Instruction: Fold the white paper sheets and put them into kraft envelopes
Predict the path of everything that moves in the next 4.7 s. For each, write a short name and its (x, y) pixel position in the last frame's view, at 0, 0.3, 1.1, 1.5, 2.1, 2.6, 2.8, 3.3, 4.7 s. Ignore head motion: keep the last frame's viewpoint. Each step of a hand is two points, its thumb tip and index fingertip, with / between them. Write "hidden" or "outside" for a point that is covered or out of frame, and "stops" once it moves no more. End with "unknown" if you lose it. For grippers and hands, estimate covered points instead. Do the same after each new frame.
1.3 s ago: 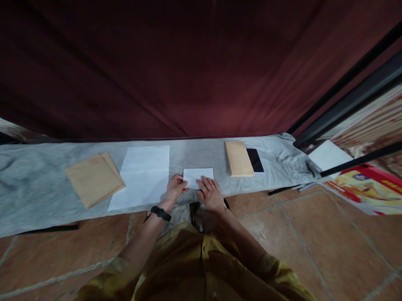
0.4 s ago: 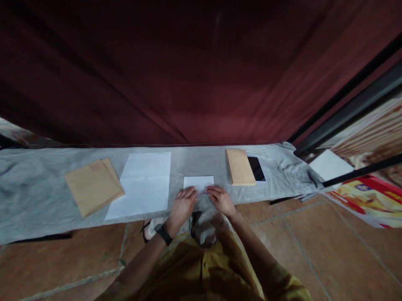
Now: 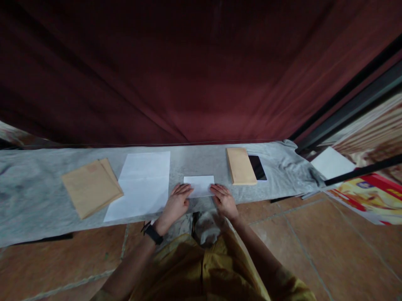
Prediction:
small folded white paper: (199, 186) (197, 185) (198, 187) (197, 187) (198, 188) (201, 176) (200, 177) (201, 177) (200, 183)
left hand: (186, 199)/(196, 190) (209, 188)/(211, 180) (195, 191)/(194, 178) (192, 191)/(187, 178) (200, 204)/(199, 191) (199, 190)/(198, 190) (200, 191)/(199, 191) (202, 193)/(199, 194) (197, 186)/(195, 180)
right hand: (214, 196)/(208, 190) (213, 199)/(207, 190) (203, 191)/(207, 179) (204, 191)/(210, 179) (212, 179)/(211, 180) (213, 185)/(215, 186) (212, 186)/(214, 185) (211, 186)/(211, 185) (215, 198)/(211, 186)

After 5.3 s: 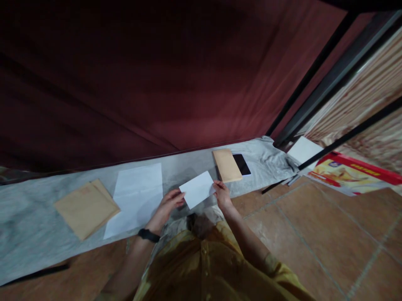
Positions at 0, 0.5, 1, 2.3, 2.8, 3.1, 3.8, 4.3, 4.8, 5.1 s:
small folded white paper: (197, 189) (196, 186) (195, 185) (196, 186) (196, 182) (194, 175) (193, 184) (192, 182) stops
left hand: (187, 195)/(186, 192) (186, 189)/(185, 183) (190, 199)/(190, 188) (184, 187)/(184, 180) (183, 186)/(188, 184) (180, 190)/(187, 185) (188, 206)/(191, 203) (184, 191)/(183, 195) (182, 186)/(181, 191) (184, 187)/(181, 180)
right hand: (213, 184)/(213, 184) (210, 187)/(208, 181) (194, 196)/(193, 186) (202, 196)/(203, 185) (212, 183)/(211, 172) (213, 182)/(205, 178) (207, 200)/(203, 198) (206, 187)/(205, 189) (205, 184)/(207, 184) (204, 183)/(206, 184)

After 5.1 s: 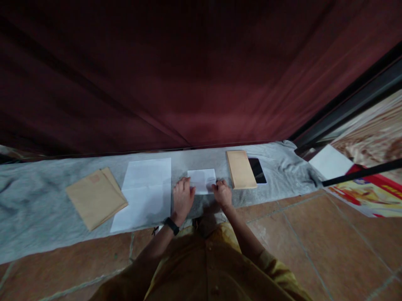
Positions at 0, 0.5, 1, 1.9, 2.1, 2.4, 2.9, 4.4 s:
left hand: (194, 188)/(191, 180) (205, 201)/(204, 189) (205, 196)/(203, 185) (205, 191)/(202, 180) (204, 190)/(202, 179) (205, 189)/(203, 178) (201, 188)/(201, 177) (197, 186)/(192, 176)
right hand: (214, 185)/(216, 186) (214, 183)/(216, 185) (213, 179)/(215, 181) (213, 175)/(216, 177) (213, 174)/(216, 176) (212, 173)/(216, 176) (212, 173)/(217, 176) (203, 181)/(204, 172)

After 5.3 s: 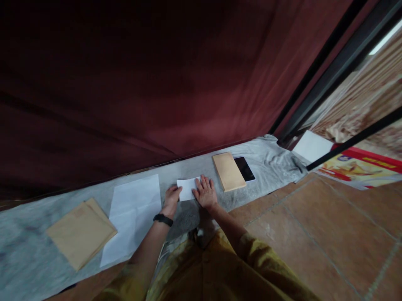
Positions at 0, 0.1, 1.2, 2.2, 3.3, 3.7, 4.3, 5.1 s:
small folded white paper: (190, 189) (191, 189) (195, 197) (193, 195) (193, 201) (193, 201) (194, 201) (193, 198)
left hand: (184, 185)/(181, 187) (185, 186)/(182, 189) (184, 201)/(184, 205) (186, 201)/(185, 203) (192, 216)/(195, 206) (187, 214)/(187, 203) (182, 210)/(184, 202) (179, 226)/(194, 213)
right hand: (194, 191)/(197, 180) (195, 190)/(197, 180) (206, 186)/(206, 182) (206, 206)/(199, 197) (197, 205)/(194, 195) (205, 201)/(201, 190) (211, 198)/(206, 199) (213, 210)/(208, 209)

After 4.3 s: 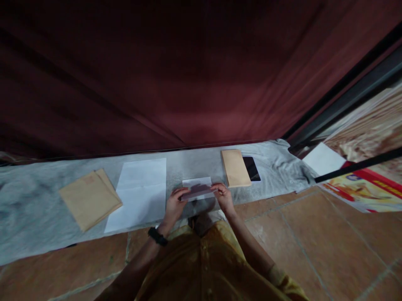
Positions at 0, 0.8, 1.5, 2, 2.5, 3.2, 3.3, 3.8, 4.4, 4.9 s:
small folded white paper: (198, 190) (197, 187) (197, 186) (196, 186) (197, 188) (197, 187) (197, 187) (197, 184) (196, 179) (195, 178)
left hand: (186, 196)/(188, 189) (180, 210)/(195, 201) (207, 192)/(210, 182) (212, 187)/(213, 177) (198, 188)/(197, 177) (200, 196)/(200, 184) (197, 202)/(196, 188) (191, 206)/(195, 199) (186, 187)/(186, 189) (185, 184)/(183, 185)
right hand: (215, 190)/(210, 190) (215, 202)/(211, 200) (213, 201)/(210, 201) (213, 201)/(210, 202) (214, 202)/(211, 202) (213, 202)/(210, 202) (213, 202)/(210, 202) (214, 199)/(211, 198) (212, 184)/(210, 184) (209, 179)/(210, 181)

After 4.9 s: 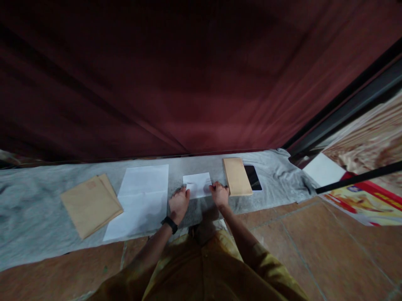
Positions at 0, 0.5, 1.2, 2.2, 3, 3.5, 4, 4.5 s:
left hand: (187, 191)/(185, 192) (184, 190)/(185, 192) (185, 186)/(183, 189) (184, 184)/(181, 187) (201, 200)/(201, 189) (203, 202)/(202, 190) (197, 204)/(201, 193) (197, 204)/(192, 191)
right hand: (211, 187)/(212, 188) (210, 184)/(211, 185) (209, 179)/(211, 181) (209, 178)/(212, 179) (209, 178)/(212, 179) (208, 178)/(212, 177) (191, 188)/(192, 181) (201, 189)/(203, 179)

